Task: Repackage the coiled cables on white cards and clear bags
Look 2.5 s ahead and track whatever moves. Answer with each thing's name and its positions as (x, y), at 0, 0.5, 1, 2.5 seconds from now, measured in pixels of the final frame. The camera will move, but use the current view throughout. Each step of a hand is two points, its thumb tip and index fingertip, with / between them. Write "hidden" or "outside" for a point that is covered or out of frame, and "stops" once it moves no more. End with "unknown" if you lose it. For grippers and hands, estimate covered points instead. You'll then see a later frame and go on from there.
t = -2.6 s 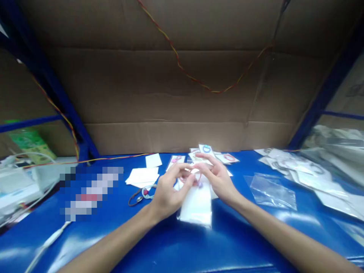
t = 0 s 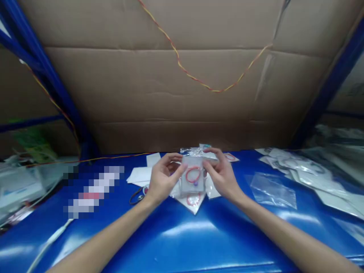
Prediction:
right hand: (202, 161)/(203, 153) (203, 161)/(198, 155) (201, 164)/(198, 153) (197, 164)/(196, 169)

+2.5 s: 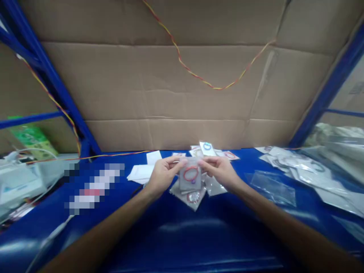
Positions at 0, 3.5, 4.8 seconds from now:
red coiled cable: (191, 174) (206, 163) (196, 163)
clear bag with white card inside: (190, 175) (206, 164) (196, 164)
left hand: (189, 161)/(189, 159) (178, 174)/(181, 173) (186, 169)/(189, 157)
right hand: (198, 162)/(197, 167) (207, 159)/(209, 155) (203, 167)/(197, 158)

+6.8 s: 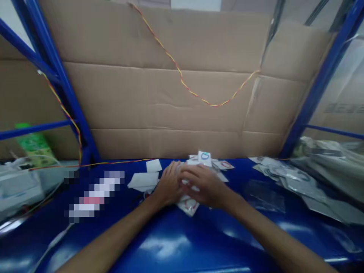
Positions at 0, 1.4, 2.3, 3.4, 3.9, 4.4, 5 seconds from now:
clear plastic bag: hidden (257, 190) (204, 172) (196, 181) (192, 171) (186, 168) (180, 167)
white card: (154, 165) (154, 165) (158, 166) (197, 179) (201, 173) (206, 177) (211, 172)
right hand: (184, 190)/(176, 186) (257, 190)/(259, 186) (206, 168)/(202, 158) (206, 162)/(199, 160) (201, 168)/(198, 163) (214, 159)/(202, 166) (210, 171)/(216, 152)

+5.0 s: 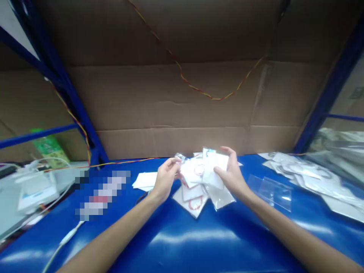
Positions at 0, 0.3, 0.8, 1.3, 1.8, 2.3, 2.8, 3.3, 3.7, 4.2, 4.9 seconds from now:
clear plastic bag: (183, 165) (184, 164) (187, 181) (185, 205) (184, 209) (181, 209) (184, 200) (190, 193) (190, 187) (201, 174) (201, 177)
white card: (216, 170) (216, 172) (219, 163) (212, 161) (206, 170) (201, 173) (189, 188) (191, 192) (190, 187) (201, 177) (201, 180)
left hand: (183, 166)/(181, 163) (188, 166)/(184, 164) (191, 171)/(187, 168) (198, 181)/(197, 177) (201, 187)/(196, 176) (202, 188)/(200, 187) (197, 175)/(195, 176) (198, 172)/(195, 170) (192, 168)/(191, 166) (175, 170)/(168, 175) (159, 189)/(162, 187)
right hand: (215, 169)/(221, 148) (216, 166)/(217, 159) (223, 158)/(224, 153) (217, 156)/(217, 149) (210, 163)/(208, 153) (206, 168)/(208, 157) (202, 172)/(199, 171) (198, 181)/(195, 172) (196, 181)/(197, 184) (204, 168)/(202, 164) (204, 170)/(201, 167)

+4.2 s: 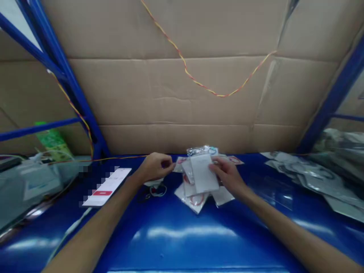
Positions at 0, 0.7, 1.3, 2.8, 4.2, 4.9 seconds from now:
clear plastic bag: (203, 171) (203, 174) (201, 186) (200, 182) (201, 184) (203, 185)
white card: (204, 174) (204, 176) (202, 188) (201, 184) (202, 186) (204, 187)
pale gray coiled cable: (158, 190) (159, 188) (186, 163) (189, 163) (191, 164) (194, 167)
left hand: (177, 166)/(170, 170) (161, 185)/(163, 183) (189, 164)/(184, 163) (191, 161)/(195, 166) (194, 167)/(192, 162) (197, 174)/(196, 164)
right hand: (207, 165)/(204, 161) (207, 167)/(204, 164) (202, 176)/(202, 175) (201, 172)/(201, 172) stops

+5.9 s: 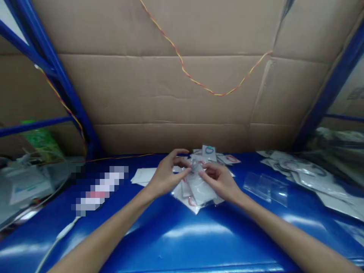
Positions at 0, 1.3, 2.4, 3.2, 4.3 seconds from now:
clear plastic bag: (201, 184) (205, 196) (205, 206) (198, 200) (199, 182)
white card: (201, 187) (207, 199) (205, 209) (197, 203) (199, 185)
pale gray coiled cable: (192, 166) (195, 171) (196, 181) (198, 190) (199, 177)
left hand: (193, 169)/(190, 154) (197, 174)/(193, 159) (200, 173)/(197, 174) (198, 169)/(192, 171) (186, 164)/(190, 169)

